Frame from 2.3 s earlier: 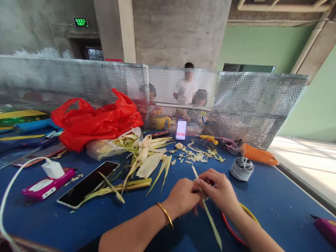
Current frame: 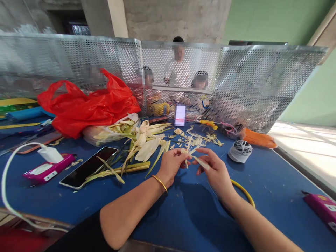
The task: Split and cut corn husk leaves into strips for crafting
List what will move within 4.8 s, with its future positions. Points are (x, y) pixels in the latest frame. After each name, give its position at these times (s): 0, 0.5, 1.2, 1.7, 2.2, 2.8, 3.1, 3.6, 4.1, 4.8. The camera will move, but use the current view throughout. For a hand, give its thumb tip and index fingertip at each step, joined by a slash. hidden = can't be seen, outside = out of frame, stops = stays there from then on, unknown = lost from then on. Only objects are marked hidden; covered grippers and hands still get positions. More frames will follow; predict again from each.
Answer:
folded corn husk strips: (190, 155) (196, 164) (196, 161) (197, 162) (195, 161) (195, 164) (195, 165) (199, 173) (201, 175) (201, 180)
left hand: (190, 154)/(189, 154) (199, 168)/(198, 167) (197, 159)/(194, 159) (198, 163)/(196, 162) (198, 161)/(192, 158) (197, 164)/(192, 161) (197, 165)/(192, 160) (199, 175)/(199, 174) (205, 180)/(200, 185) (210, 182)/(201, 188)
right hand: (198, 158)/(195, 156) (200, 157)/(197, 160) (202, 158)/(200, 157) (205, 159)/(201, 157) (198, 156)/(200, 160) (195, 162)/(199, 169) (196, 162)/(196, 158) (197, 164)/(198, 170) (202, 154)/(203, 162) (199, 155)/(199, 161)

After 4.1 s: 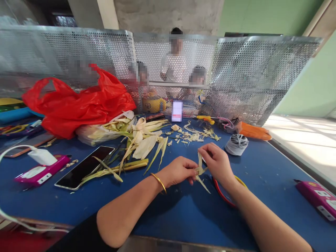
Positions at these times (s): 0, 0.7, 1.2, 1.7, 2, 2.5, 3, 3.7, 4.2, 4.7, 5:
folded corn husk strips: (200, 170) (200, 174) (193, 161) (189, 152) (188, 152) (189, 152) (194, 159) (196, 172) (198, 173) (194, 162) (189, 153)
left hand: (204, 174)/(198, 179) (209, 176)/(199, 183) (198, 161)/(197, 165) (196, 154)/(192, 156) (195, 151)/(192, 155) (197, 153)/(191, 158) (199, 153)/(195, 164) (203, 171)/(199, 178) (204, 173)/(202, 181) (199, 157)/(197, 166) (195, 152)/(194, 150)
right hand: (200, 149)/(201, 157) (197, 150)/(197, 156) (202, 148)/(199, 148) (187, 164)/(186, 165) (188, 169)/(183, 171) (194, 156)/(195, 162) (198, 148)/(198, 157) (195, 154)/(194, 154) (196, 153)/(199, 159) (201, 152)/(200, 157) (196, 154)/(196, 159)

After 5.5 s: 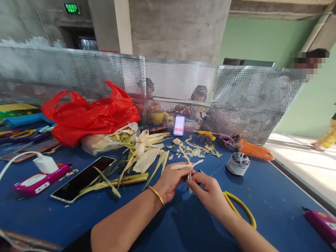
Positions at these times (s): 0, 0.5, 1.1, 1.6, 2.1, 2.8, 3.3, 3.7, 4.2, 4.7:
folded corn husk strips: (190, 169) (189, 170) (193, 176) (196, 189) (194, 183) (189, 169) (188, 169) (192, 176) (190, 167) (190, 168)
left hand: (196, 169)/(193, 166) (198, 169)/(190, 178) (196, 170)/(197, 182) (200, 188)/(194, 198) (200, 181)/(197, 187) (195, 169)/(194, 166) (193, 167)/(191, 162) (201, 174)/(198, 176) (182, 155)/(191, 164) (196, 170)/(196, 168)
right hand: (187, 179)/(193, 194) (197, 172)/(198, 179) (207, 163)/(204, 165) (196, 171)/(199, 180) (198, 172)/(200, 180) (186, 179)/(188, 193) (189, 176)/(191, 191) (199, 166)/(199, 170) (190, 173)/(194, 182) (194, 175)/(198, 185)

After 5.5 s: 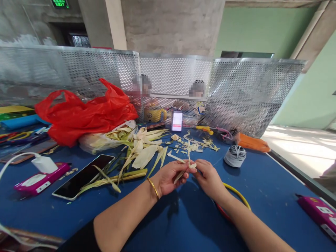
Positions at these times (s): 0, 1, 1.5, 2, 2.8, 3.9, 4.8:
folded corn husk strips: (190, 165) (190, 167) (192, 171) (196, 184) (187, 168) (192, 168) (192, 168)
left hand: (191, 165)/(193, 163) (197, 168)/(195, 174) (197, 170)/(195, 178) (202, 175)/(199, 190) (194, 164)/(194, 164) (197, 169)/(195, 167) (200, 171)/(197, 172)
right hand: (191, 168)/(191, 176) (196, 164)/(197, 170) (198, 159)/(199, 165) (193, 166)/(194, 172) (194, 167)/(192, 169) (194, 164)/(196, 172) (196, 164)/(198, 171)

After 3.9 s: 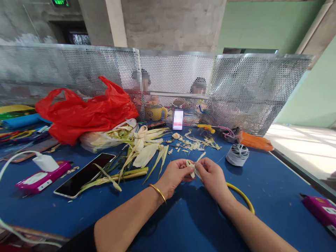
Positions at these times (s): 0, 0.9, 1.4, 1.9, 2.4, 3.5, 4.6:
folded corn husk strips: (193, 167) (193, 167) (189, 162) (189, 162) (191, 161) (194, 173) (201, 184)
left hand: (198, 168)/(196, 166) (201, 170)/(198, 171) (192, 162)/(191, 163) (195, 163)/(191, 163) (192, 162)/(189, 161) (195, 174)/(191, 169) (210, 189)/(202, 194)
right hand: (195, 163)/(198, 171) (198, 163)/(199, 170) (203, 157)/(202, 158) (193, 166)/(195, 172) (199, 158)/(198, 162) (192, 167)/(197, 172) (194, 162)/(199, 172)

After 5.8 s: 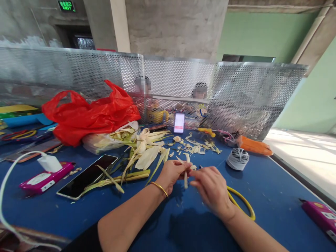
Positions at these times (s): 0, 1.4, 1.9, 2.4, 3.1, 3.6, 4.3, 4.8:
folded corn husk strips: (187, 169) (195, 180) (200, 184) (191, 163) (191, 164) (192, 168) (195, 177) (193, 169)
left hand: (196, 162)/(191, 167) (203, 180)/(199, 187) (206, 181)/(205, 191) (198, 166)/(197, 166) (199, 167)/(194, 170) (197, 162)/(191, 172) (202, 174)/(199, 181) (197, 164)/(197, 168)
right hand: (192, 180)/(190, 178) (198, 167)/(196, 168) (199, 164)/(198, 169) (191, 171)/(195, 181) (195, 168)/(199, 178) (200, 166)/(204, 176) (196, 166)/(201, 174) (203, 160)/(198, 159)

